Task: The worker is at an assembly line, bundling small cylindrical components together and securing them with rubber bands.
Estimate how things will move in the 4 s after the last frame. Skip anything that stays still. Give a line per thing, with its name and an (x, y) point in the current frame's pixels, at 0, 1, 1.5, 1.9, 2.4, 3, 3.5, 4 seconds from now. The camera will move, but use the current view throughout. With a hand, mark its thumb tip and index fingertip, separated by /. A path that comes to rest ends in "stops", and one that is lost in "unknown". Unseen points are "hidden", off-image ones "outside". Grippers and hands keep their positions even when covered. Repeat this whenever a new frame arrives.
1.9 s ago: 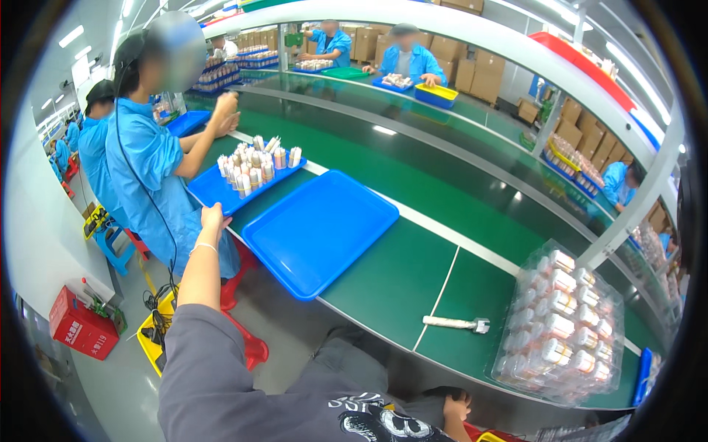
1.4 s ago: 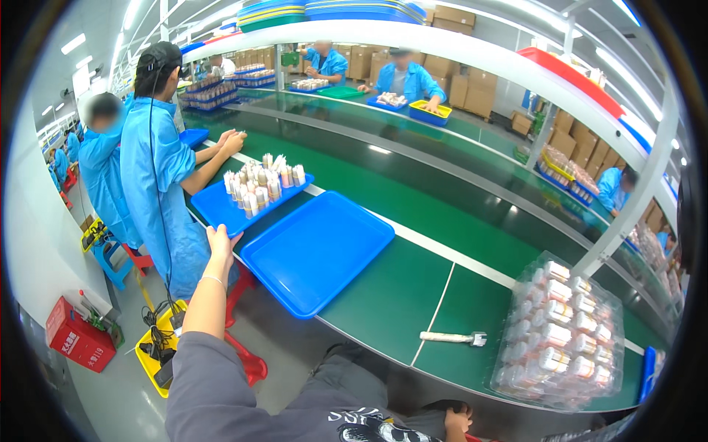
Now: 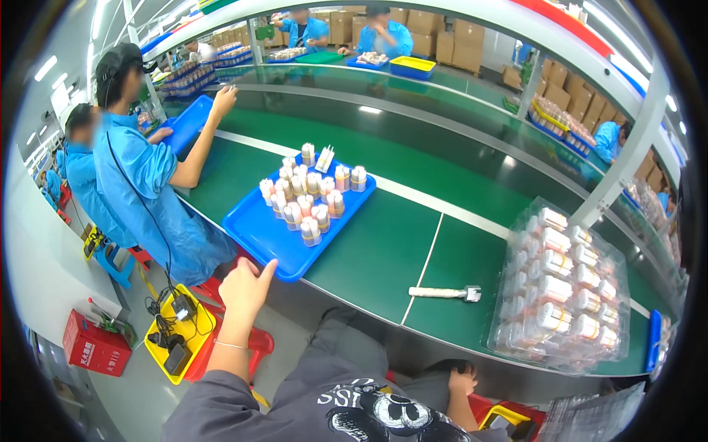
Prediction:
rubber-banded tube bundle: hidden hidden hidden (328, 222) (400, 252) (406, 242) stops
rubber-banded tube bundle: hidden hidden hidden (340, 220) (419, 247) (424, 255) stops
rubber-banded tube bundle: hidden hidden hidden (342, 210) (388, 229) (439, 249) stops
rubber-banded tube bundle: hidden hidden hidden (330, 208) (407, 230) (431, 231) stops
left hand: (271, 265)/(251, 268) (327, 218)/(306, 187) (331, 219)/(323, 198) (347, 221)/(338, 196) (414, 243)/(413, 209) (309, 216)/(309, 193) (294, 190)/(282, 177) (284, 186)/(264, 173)
right hand: (453, 371)/(468, 364) (454, 363)/(465, 357) (454, 366)/(462, 360) (449, 362)/(457, 356) (452, 365)/(460, 360) (439, 361)/(448, 356) stops

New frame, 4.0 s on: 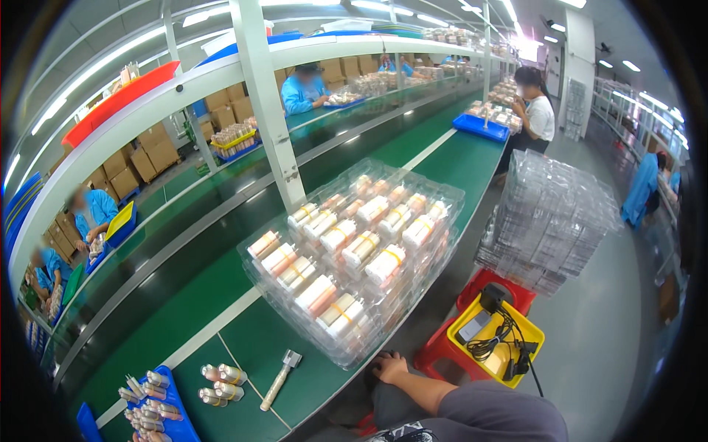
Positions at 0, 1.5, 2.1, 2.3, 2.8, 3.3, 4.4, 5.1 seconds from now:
bunch of rubber-banded tube bundles: hidden hidden hidden (187, 434) (225, 398) (170, 345) (194, 363) (190, 381)
right hand: (374, 371)/(373, 362) (373, 375)/(374, 363) (376, 376)/(377, 365) (377, 374)/(379, 360) (385, 365)/(388, 351) (382, 371)/(383, 359) (386, 365)/(387, 352) (304, 396)/(284, 395)

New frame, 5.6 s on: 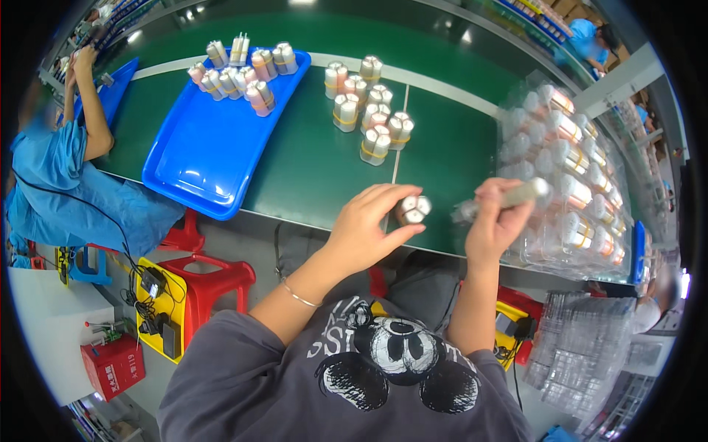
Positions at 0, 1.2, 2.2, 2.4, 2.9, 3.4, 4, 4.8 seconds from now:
wrench with taped handle: (501, 200) (493, 224) (488, 234) (498, 244) (492, 245) (508, 207) (496, 215) (508, 230)
rubber-banded tube bundle: (412, 210) (429, 217) (429, 220) (425, 222) (429, 227) (409, 225) (462, 195) (470, 189)
rubber-banded tube bundle: (375, 145) (375, 145) (375, 145) (375, 145) (375, 145) (375, 145) (375, 145) (434, 223)
left hand: (415, 229)/(414, 192) (424, 234)/(438, 204) (431, 236)/(439, 203) (423, 246)/(436, 207) (429, 241)/(426, 216) (398, 204)/(422, 188) (372, 155)/(352, 124) (428, 240)/(446, 209)
right hand: (488, 187)/(494, 187) (503, 215)/(495, 216) (483, 215)/(481, 221) (516, 226)/(500, 232) (492, 224)/(488, 230) (496, 184)/(489, 186) (462, 204)/(474, 180) (534, 215)/(517, 197)

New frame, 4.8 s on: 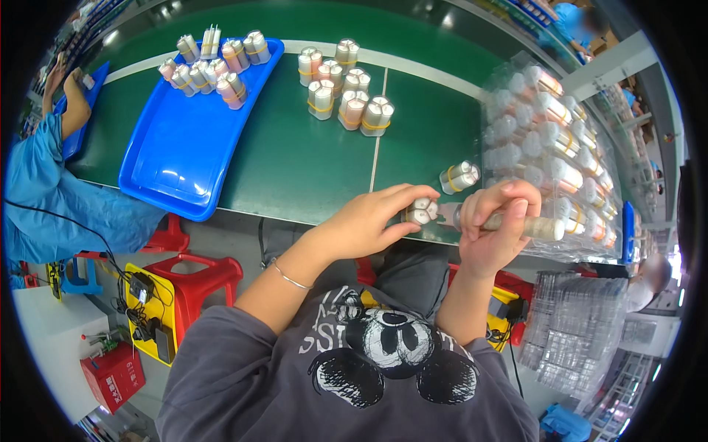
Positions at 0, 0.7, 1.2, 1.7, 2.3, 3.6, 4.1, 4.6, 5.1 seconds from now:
wrench with taped handle: (500, 222) (491, 220) (491, 234) (505, 241) (484, 231) (482, 205) (497, 231) (490, 227) (489, 244)
rubber-banded tube bundle: (420, 212) (422, 213) (417, 216) (416, 216) (419, 212) (445, 175) stops
rubber-banded tube bundle: (377, 116) (377, 116) (377, 116) (377, 116) (377, 116) (387, 131) (417, 215) stops
left hand: (415, 231)/(433, 197) (416, 231)/(437, 197) (424, 237)/(426, 207) (417, 241)/(423, 198) (422, 230)/(428, 200) (394, 146)/(390, 117) (423, 234)/(428, 201) (420, 234)/(430, 199) (416, 236)/(427, 204)
right hand: (527, 206)/(509, 187) (490, 204)/(477, 215) (511, 215)/(490, 227) (532, 220)/(506, 232) (487, 201)/(475, 222) (465, 187)/(462, 168) (511, 207)/(507, 187) (482, 199)/(477, 186) (506, 222)/(502, 202)

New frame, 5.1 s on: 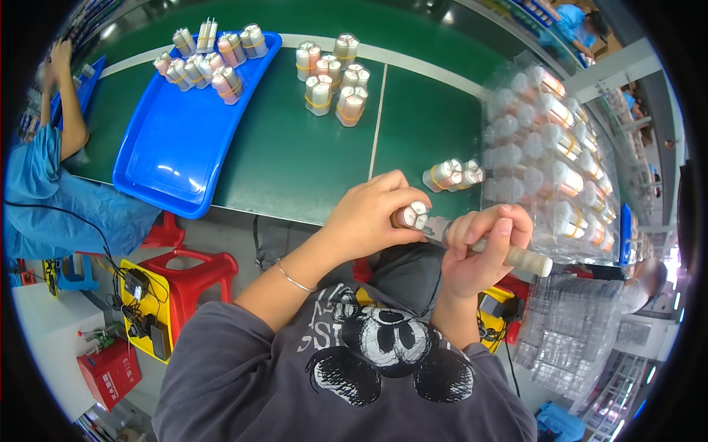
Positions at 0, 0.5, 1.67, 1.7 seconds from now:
wrench with taped handle: (489, 246) (491, 249) (440, 203) (438, 204)
rubber-banded tube bundle: (410, 217) (410, 216) (389, 216) (389, 216)
left hand: (414, 236)/(426, 204) (410, 239)/(423, 202) (358, 162)/(410, 167) (360, 160)/(410, 167)
right hand: (506, 225)/(503, 205) (509, 227)/(504, 208) (410, 197)/(412, 191) (407, 198)/(408, 191)

